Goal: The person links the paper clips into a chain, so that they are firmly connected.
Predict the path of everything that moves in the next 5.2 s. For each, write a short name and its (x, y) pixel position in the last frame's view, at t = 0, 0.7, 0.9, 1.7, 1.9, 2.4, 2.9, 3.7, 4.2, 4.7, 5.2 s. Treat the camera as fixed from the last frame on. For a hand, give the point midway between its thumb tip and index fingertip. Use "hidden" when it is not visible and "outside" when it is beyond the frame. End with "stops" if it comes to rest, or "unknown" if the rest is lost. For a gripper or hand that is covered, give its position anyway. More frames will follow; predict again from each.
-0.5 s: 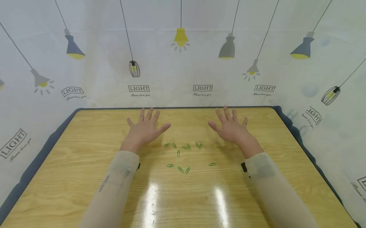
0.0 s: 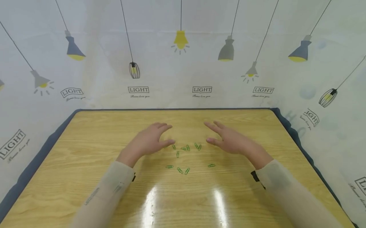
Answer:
green paper clip: (187, 171) (188, 169) (188, 170) (189, 173) (189, 174) (187, 157) (183, 148) (183, 144) (182, 139) stops
green paper clip: (212, 165) (212, 165) (211, 165) (211, 166) (212, 166) (210, 153) (203, 144) (198, 143) (202, 141) (198, 140) (192, 137)
left hand: (174, 133) (189, 168) (190, 169) (187, 171) (186, 171) (185, 154) (182, 144) (182, 140) (181, 135) stops
right hand: (205, 131) (210, 161) (211, 162) (212, 163) (213, 163) (210, 151) (205, 143) (200, 140) (204, 140) (199, 139) (194, 137)

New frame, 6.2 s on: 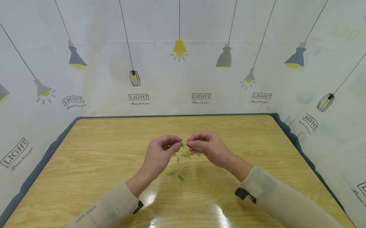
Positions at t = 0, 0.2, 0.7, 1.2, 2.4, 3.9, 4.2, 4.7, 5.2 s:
green paper clip: (200, 155) (200, 155) (200, 155) (200, 155) (200, 155) (200, 154) (201, 152) (200, 139) (190, 141)
right hand: (189, 141) (189, 141) (189, 144) (189, 144) (188, 144) (201, 152) (201, 150) (199, 140) (192, 140)

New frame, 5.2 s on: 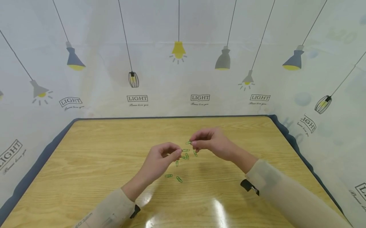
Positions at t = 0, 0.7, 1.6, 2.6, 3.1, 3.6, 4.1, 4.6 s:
right hand: (191, 141) (189, 146) (192, 146) (189, 145) (190, 145) (195, 142) (196, 146) (196, 148)

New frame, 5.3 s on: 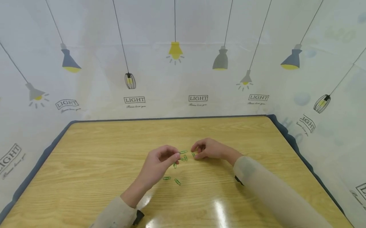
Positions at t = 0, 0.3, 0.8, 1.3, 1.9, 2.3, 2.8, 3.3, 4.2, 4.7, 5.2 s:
green paper clip: (194, 155) (194, 154) (195, 155) (195, 156) (196, 156) (194, 148) (185, 143) (179, 148) stops
right hand: (193, 153) (193, 154) (195, 153) (195, 154) (196, 154) (193, 147) (185, 142) (179, 144) stops

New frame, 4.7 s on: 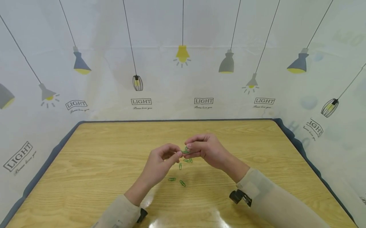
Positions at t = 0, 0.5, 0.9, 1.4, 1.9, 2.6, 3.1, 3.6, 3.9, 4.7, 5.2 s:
green paper clip: hidden hidden hidden hidden hidden (174, 163) (172, 165) (170, 167) (167, 169) (168, 167) (170, 167)
green paper clip: (185, 153) (185, 153) (185, 153) (184, 153) (182, 148) (177, 151) hidden hidden hidden (177, 160) (177, 160)
green paper clip: (186, 149) (186, 149) (185, 149) (185, 149) (186, 144) (181, 147) (181, 151) (176, 151) (180, 156) stops
left hand: (183, 151) (183, 151) (183, 150) (182, 150) (181, 149) (180, 150) (180, 153) (179, 155) (179, 157) (178, 155) (177, 154)
right hand: (187, 144) (187, 144) (186, 143) (186, 144) (189, 140) (185, 144) (192, 148) (191, 154) (191, 155) (190, 158) (190, 158)

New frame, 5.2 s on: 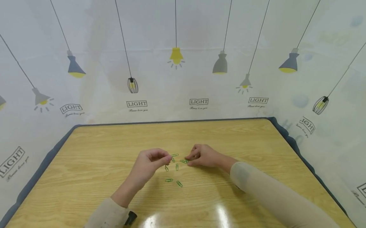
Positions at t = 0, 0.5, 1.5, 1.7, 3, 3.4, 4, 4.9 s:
green paper clip: (187, 160) (187, 161) (187, 146) (181, 144) (176, 150) stops
right hand: (187, 159) (187, 160) (188, 146) (182, 144) (178, 149) stops

